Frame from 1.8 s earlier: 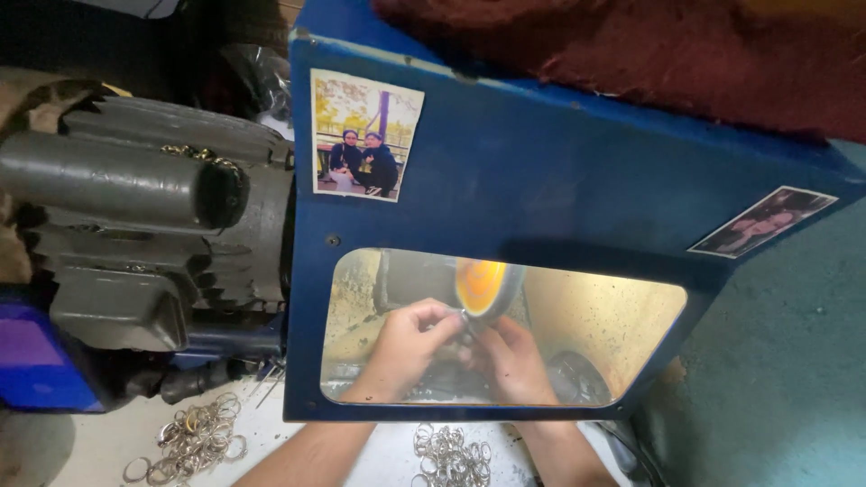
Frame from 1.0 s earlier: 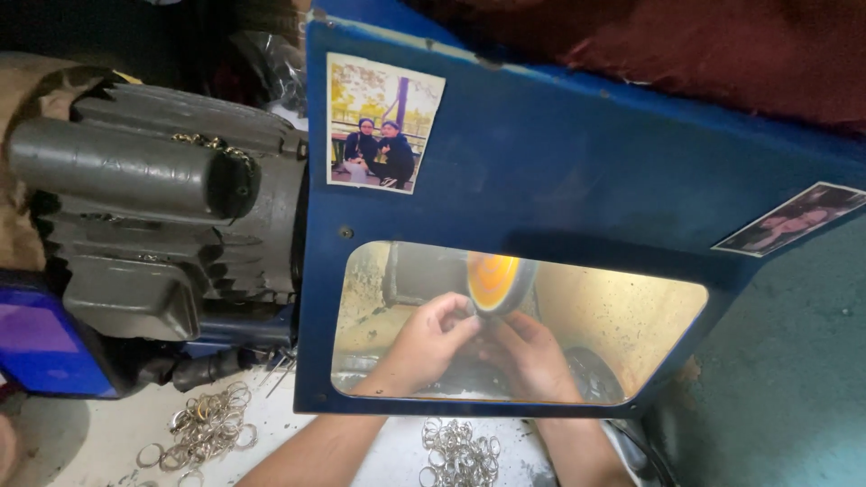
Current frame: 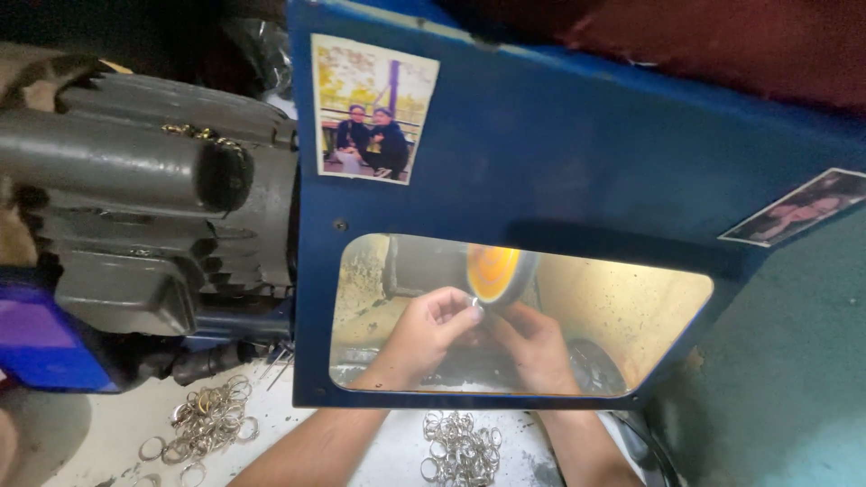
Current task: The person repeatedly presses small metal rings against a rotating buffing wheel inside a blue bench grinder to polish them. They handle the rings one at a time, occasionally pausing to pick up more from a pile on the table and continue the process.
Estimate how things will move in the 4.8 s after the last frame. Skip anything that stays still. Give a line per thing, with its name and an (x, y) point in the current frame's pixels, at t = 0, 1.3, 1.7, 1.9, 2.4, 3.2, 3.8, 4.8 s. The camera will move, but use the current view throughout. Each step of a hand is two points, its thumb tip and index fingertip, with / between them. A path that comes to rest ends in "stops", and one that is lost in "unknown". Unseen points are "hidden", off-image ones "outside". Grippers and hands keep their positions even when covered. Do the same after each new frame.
silver metal ring: (478, 304) (479, 304) (483, 326) (482, 331) (464, 319) (427, 281) hidden (447, 291)
green polishing compound block: hidden hidden hidden hidden hidden (469, 334) (494, 326) (489, 313)
left hand: (485, 309)/(483, 310) (482, 311)/(479, 323) (493, 350)/(481, 341) (486, 339)/(475, 329) (459, 319)/(461, 317) (427, 277)/(417, 274) (442, 302)/(434, 320) (438, 289)/(438, 276)
right hand: (477, 315)/(477, 309) (483, 310)/(476, 307) (491, 337)/(486, 328) (484, 336)/(482, 323) (478, 324)/(477, 310) (469, 346)/(465, 310) (477, 335)/(482, 296) (479, 321)/(474, 299)

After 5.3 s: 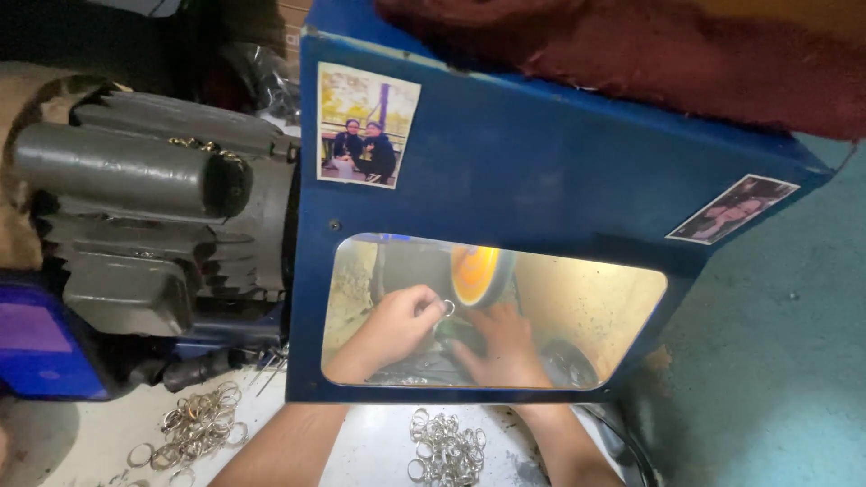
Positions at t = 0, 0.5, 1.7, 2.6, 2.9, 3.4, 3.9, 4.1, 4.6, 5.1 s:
silver metal ring: (447, 307) (463, 305) (461, 306) (453, 302) (464, 317) (461, 309) (459, 324) (463, 328) (462, 331) (472, 324)
left hand: (441, 303)/(441, 316) (463, 307)/(469, 321) (467, 309)/(469, 319) (457, 312)/(459, 318) (465, 321)/(463, 326) (462, 316)/(462, 328) (457, 330)/(446, 331) (454, 332)/(446, 330) (460, 329)/(458, 325) (466, 329)/(466, 327)
right hand: (449, 342)/(452, 315) (473, 313)/(465, 321) (471, 312)/(462, 318) (461, 307)/(453, 312) (473, 319)/(464, 310) (467, 317)/(459, 314) (467, 332)/(471, 317) (476, 336)/(470, 315) (462, 338)/(465, 325) (467, 333)/(473, 329)

